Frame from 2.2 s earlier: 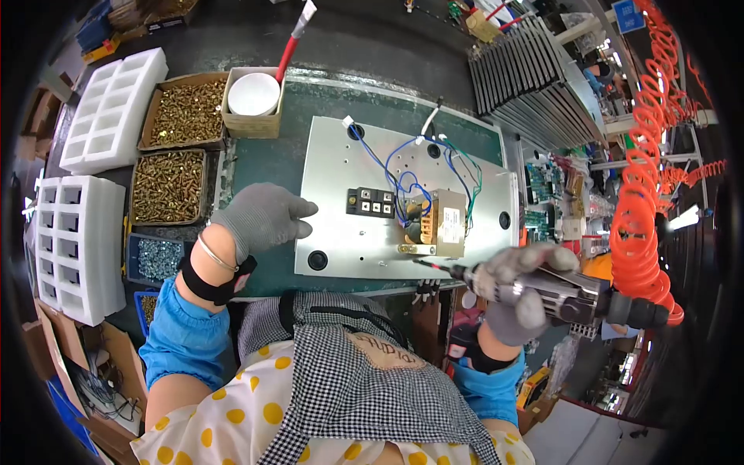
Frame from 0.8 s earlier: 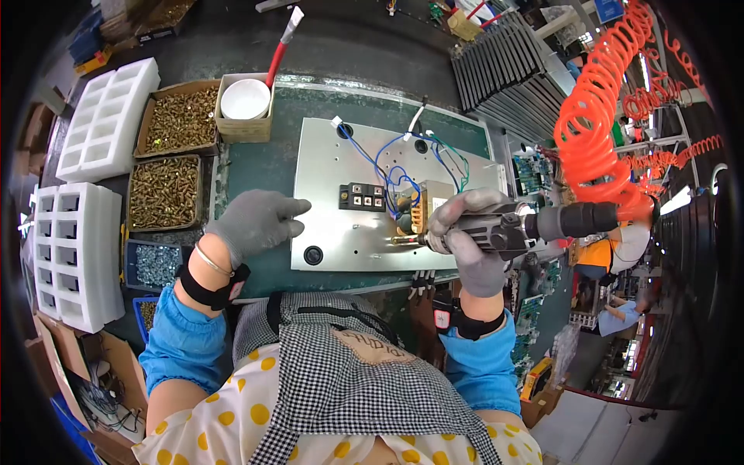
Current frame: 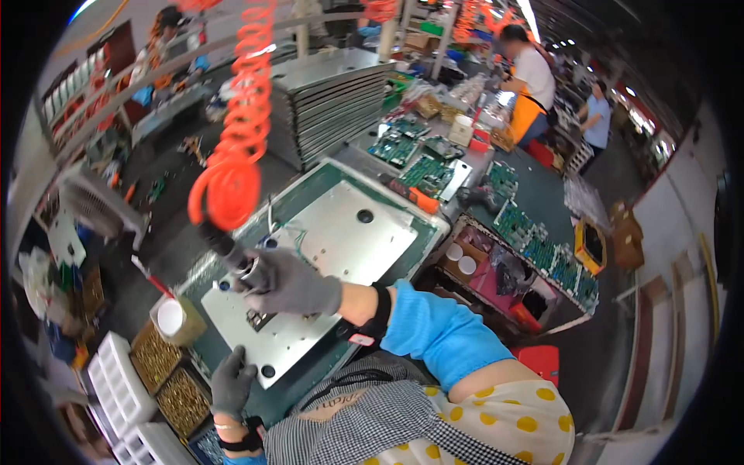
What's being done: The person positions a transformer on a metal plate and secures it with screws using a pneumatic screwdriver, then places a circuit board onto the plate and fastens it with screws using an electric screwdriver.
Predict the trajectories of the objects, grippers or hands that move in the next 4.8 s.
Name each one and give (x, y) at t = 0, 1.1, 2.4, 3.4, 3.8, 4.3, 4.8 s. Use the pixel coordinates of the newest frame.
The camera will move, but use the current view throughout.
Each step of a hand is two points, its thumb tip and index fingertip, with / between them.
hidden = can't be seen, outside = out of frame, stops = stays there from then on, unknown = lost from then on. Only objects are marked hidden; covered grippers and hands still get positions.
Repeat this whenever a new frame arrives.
pneumatic screwdriver: (246, 267) (423, 219) hidden hidden hidden hidden hidden
left hand: (251, 369)/(239, 350) (339, 310)/(332, 299) (567, 370)/(560, 367) (590, 296)/(583, 297) (568, 250)/(564, 248) (555, 241)/(548, 238) (552, 241)/(548, 236)
right hand: (249, 300)/(237, 270) (435, 229)/(434, 219) outside (615, 331)/(613, 331) (605, 325)/(602, 328) stops

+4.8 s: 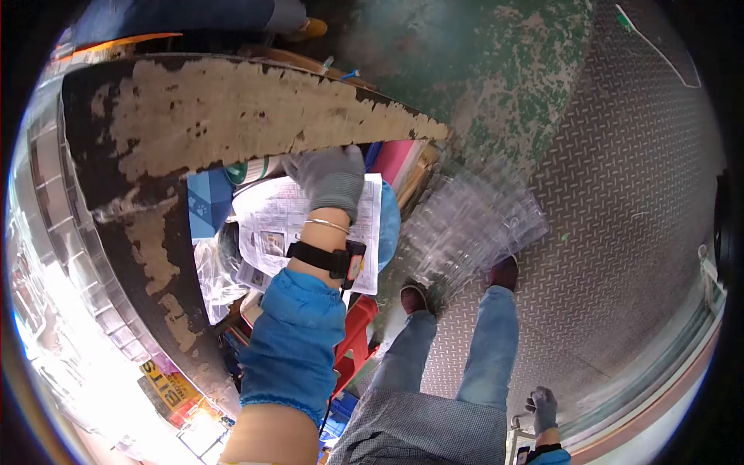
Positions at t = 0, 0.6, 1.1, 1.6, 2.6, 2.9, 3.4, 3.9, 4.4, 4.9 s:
small yellow plastic bin: hidden (316, 130) (331, 138) (319, 140) (298, 143) (296, 151) (289, 155) (295, 160) stops
left hand: (352, 147)/(329, 131) (355, 146)/(346, 143) (348, 161)/(346, 150) (352, 137)/(326, 118) (348, 140)/(327, 126) (348, 154)/(321, 134) (339, 148)/(322, 139) (336, 114)/(330, 98) (325, 120)/(320, 104) (316, 117)/(313, 101)
right hand: (535, 395)/(537, 389) (529, 391)/(530, 383) (532, 388)/(534, 381) (531, 384)/(533, 378) (531, 386)/(533, 379) (551, 361)/(552, 353) (547, 362)/(547, 354) (546, 366)/(547, 357) stops

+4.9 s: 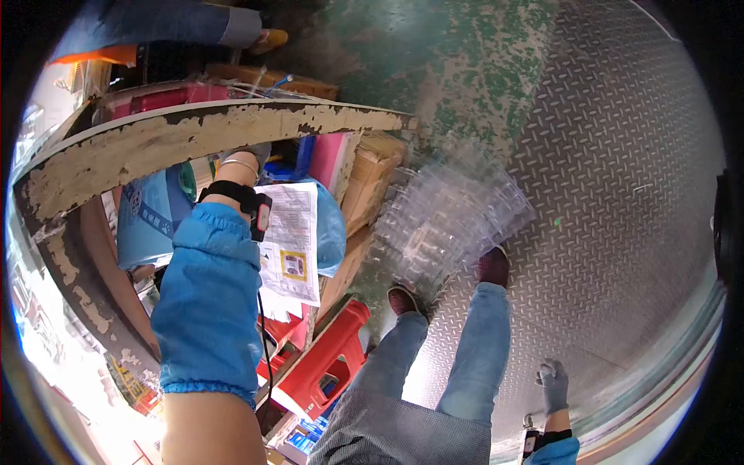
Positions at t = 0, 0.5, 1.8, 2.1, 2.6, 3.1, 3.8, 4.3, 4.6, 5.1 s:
pneumatic screwdriver: hidden hidden hidden hidden (134, 302) (134, 302) (104, 313) (109, 361) (116, 366) (118, 359)
left hand: (258, 128)/(255, 113) (254, 243)/(285, 241) outside outside/(286, 462) (224, 425)/(223, 422) (174, 380)/(173, 374) (132, 356)/(131, 352) (136, 356)/(135, 352) stops
right hand: (543, 370)/(544, 363) (554, 380)/(555, 371) (272, 453)/(270, 444) (237, 419)/(236, 414) (180, 392)/(178, 385) (133, 327)/(126, 317) (109, 327)/(104, 313) (108, 364)/(102, 357) (118, 367)/(112, 363) (120, 359)/(115, 355)

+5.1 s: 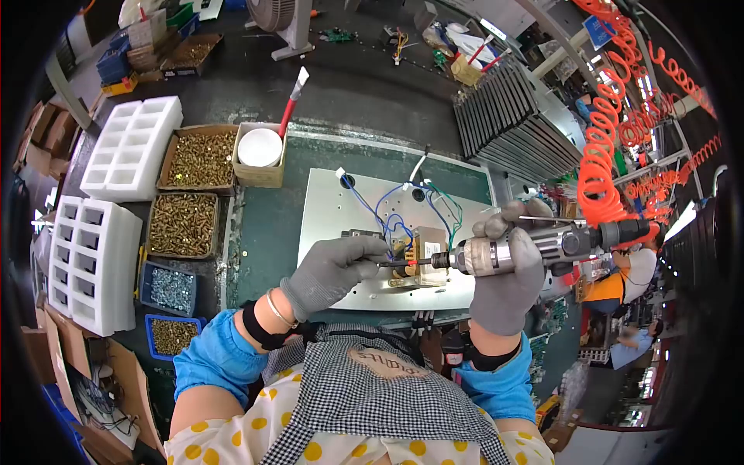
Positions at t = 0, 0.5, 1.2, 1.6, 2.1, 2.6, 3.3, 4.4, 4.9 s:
pneumatic screwdriver: (537, 248) (489, 214) (467, 212) (466, 201) (469, 190) (496, 148) (498, 165) (518, 248) (446, 257)
left hand: (373, 269)/(385, 249) (336, 253)/(338, 224) (325, 245)/(332, 221) (326, 243)/(332, 222) (409, 224)/(443, 186) (474, 223)/(502, 215) (475, 246)/(485, 231) (310, 272)/(308, 265) (202, 382)/(198, 379)
right hand: (515, 241)/(536, 198) (438, 215)/(462, 173) (420, 215)/(438, 185) (424, 207)/(441, 174) (419, 206)/(436, 174) (423, 199)/(437, 164) (424, 214)/(445, 182) (524, 238)/(528, 197) (407, 269)/(421, 216)

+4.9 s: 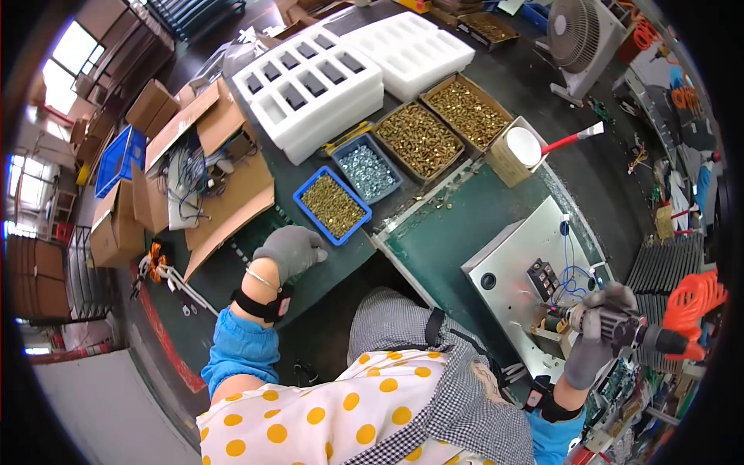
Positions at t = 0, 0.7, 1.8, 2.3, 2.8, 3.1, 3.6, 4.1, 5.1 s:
pneumatic screwdriver: (616, 327) (618, 327) (626, 339) (667, 349) (652, 347) (650, 340) (644, 323) (636, 309) (640, 297)
left hand: (323, 254)/(319, 249) (298, 222)/(288, 217) (487, 130)/(480, 128) (538, 200)/(542, 189) (540, 291)/(548, 283) (546, 291)/(568, 271) (524, 276)/(556, 260) (525, 273)/(556, 257) (531, 279)/(557, 262)
right hand: (593, 314)/(623, 287) (651, 350)/(636, 309) (606, 329)/(629, 299) (662, 356)/(690, 328) (649, 338)/(670, 313) (647, 327)/(666, 308) (622, 299)/(647, 284) (614, 291)/(636, 275) (623, 294)/(643, 277)

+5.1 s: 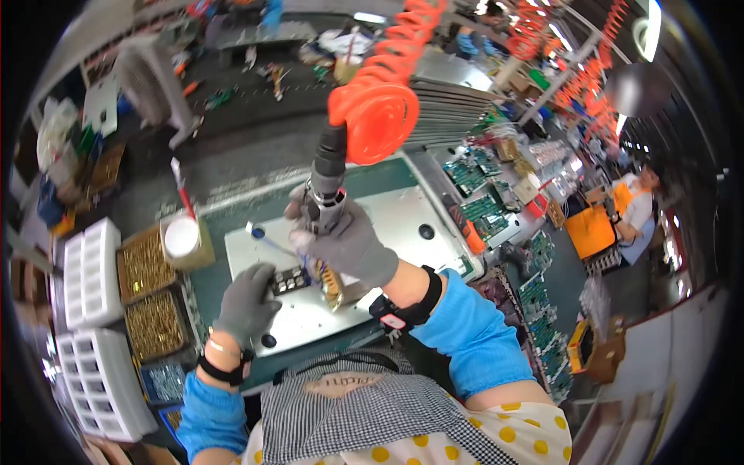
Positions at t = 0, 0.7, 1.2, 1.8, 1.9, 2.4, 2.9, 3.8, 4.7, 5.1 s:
pneumatic screwdriver: (324, 200) (442, 218) stops
green circuit board: (505, 195) (505, 195) (507, 193) (535, 167) (527, 164) (460, 199) (428, 208) (396, 234) (392, 240) (388, 240)
left hand: (275, 304)/(270, 269) (272, 316)/(254, 289) (355, 310)/(327, 298) (455, 242)/(454, 211) (490, 243)/(496, 205) (435, 247)/(433, 221) (455, 237)/(441, 231) (401, 294)/(382, 289) (388, 289)/(384, 290) (388, 288)/(380, 289)
right hand: (297, 239)/(296, 199) (450, 222)/(452, 217) (504, 199)/(509, 190) (557, 181)/(553, 171) (558, 182)/(552, 171) (523, 206)/(505, 207) (488, 221)/(475, 196) (446, 239)/(430, 227) (445, 245)/(430, 238) (435, 228)/(425, 216)

